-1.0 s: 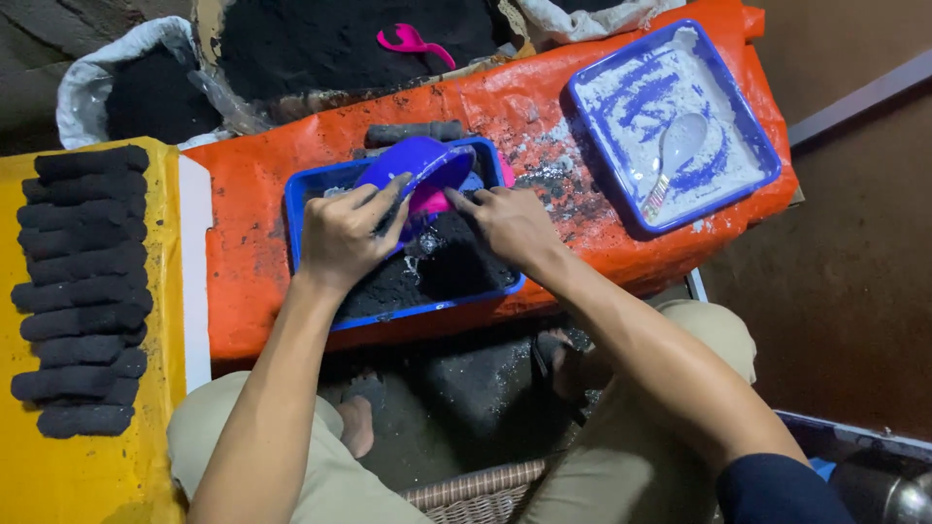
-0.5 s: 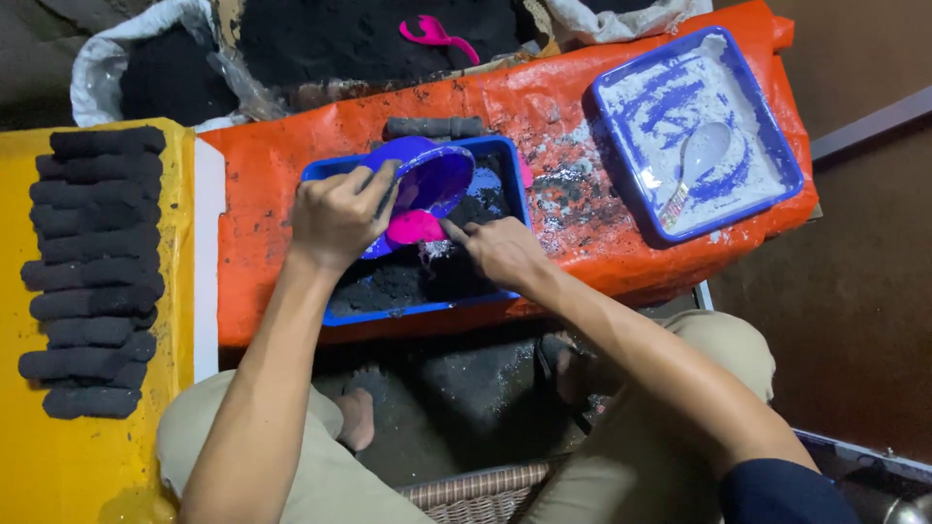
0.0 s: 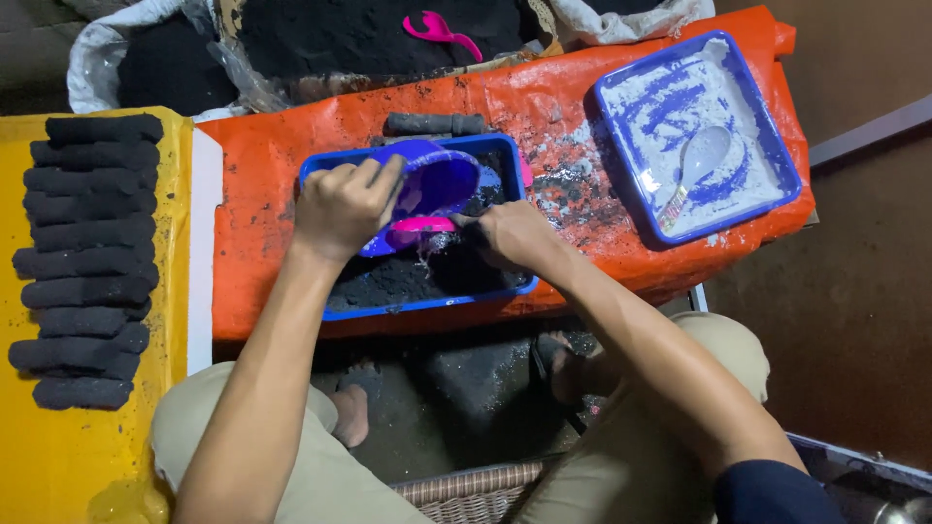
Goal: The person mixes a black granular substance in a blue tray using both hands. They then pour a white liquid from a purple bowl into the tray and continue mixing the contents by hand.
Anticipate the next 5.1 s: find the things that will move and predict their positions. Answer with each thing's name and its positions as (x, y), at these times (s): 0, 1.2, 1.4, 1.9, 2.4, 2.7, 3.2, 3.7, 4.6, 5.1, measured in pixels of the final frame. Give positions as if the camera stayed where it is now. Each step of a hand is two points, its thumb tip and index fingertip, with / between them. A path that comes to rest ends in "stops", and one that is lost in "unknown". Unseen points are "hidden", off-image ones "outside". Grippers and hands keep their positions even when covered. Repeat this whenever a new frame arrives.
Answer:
purple bowl: (422, 186) (370, 128) (458, 137) (573, 175) (581, 195) stops
pink plastic spoon: (428, 227) (493, 153) (505, 141) (589, 170) (591, 193) (581, 191) (588, 199) stops
left hand: (392, 170)/(397, 162) (331, 105)/(322, 135) (398, 119)/(391, 140) (529, 155)/(508, 151) (544, 208)/(526, 201) (498, 183)/(481, 175) (391, 256)/(333, 254) (388, 225)/(346, 234) (394, 264)/(354, 250) (393, 265)/(359, 254)
right hand: (485, 247)/(498, 246) (523, 180)/(524, 180) (538, 175)/(529, 158) (626, 202)/(626, 195) (613, 202)/(619, 202) (600, 194)/(607, 197) (432, 240)/(481, 200) (412, 185)/(424, 160) (361, 199)/(362, 167) (384, 191)/(401, 159)

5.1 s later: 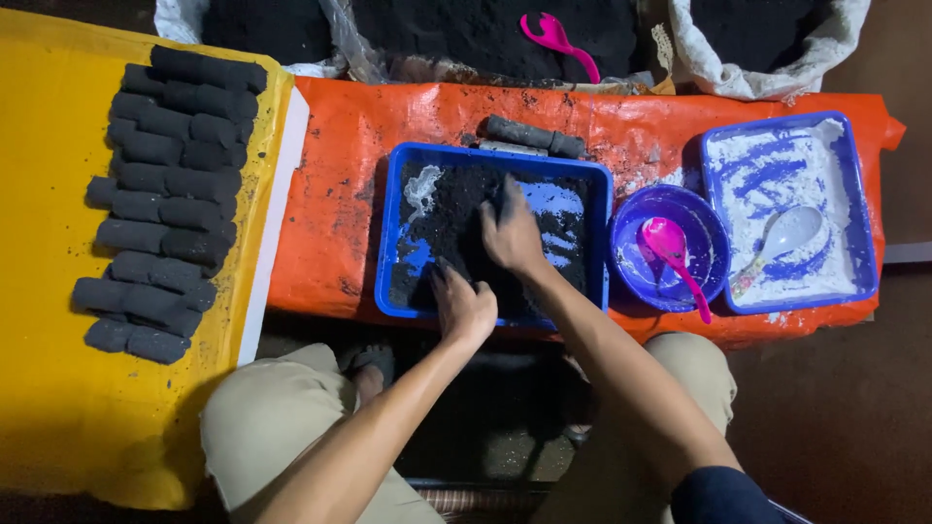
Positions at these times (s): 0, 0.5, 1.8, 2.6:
left hand: (479, 287)/(440, 264) (478, 287)/(448, 261) (469, 270)/(417, 233) (469, 258)/(421, 227)
right hand: (484, 208)/(506, 177) (409, 212)/(402, 172) (464, 237)/(452, 213) (513, 237)/(510, 234)

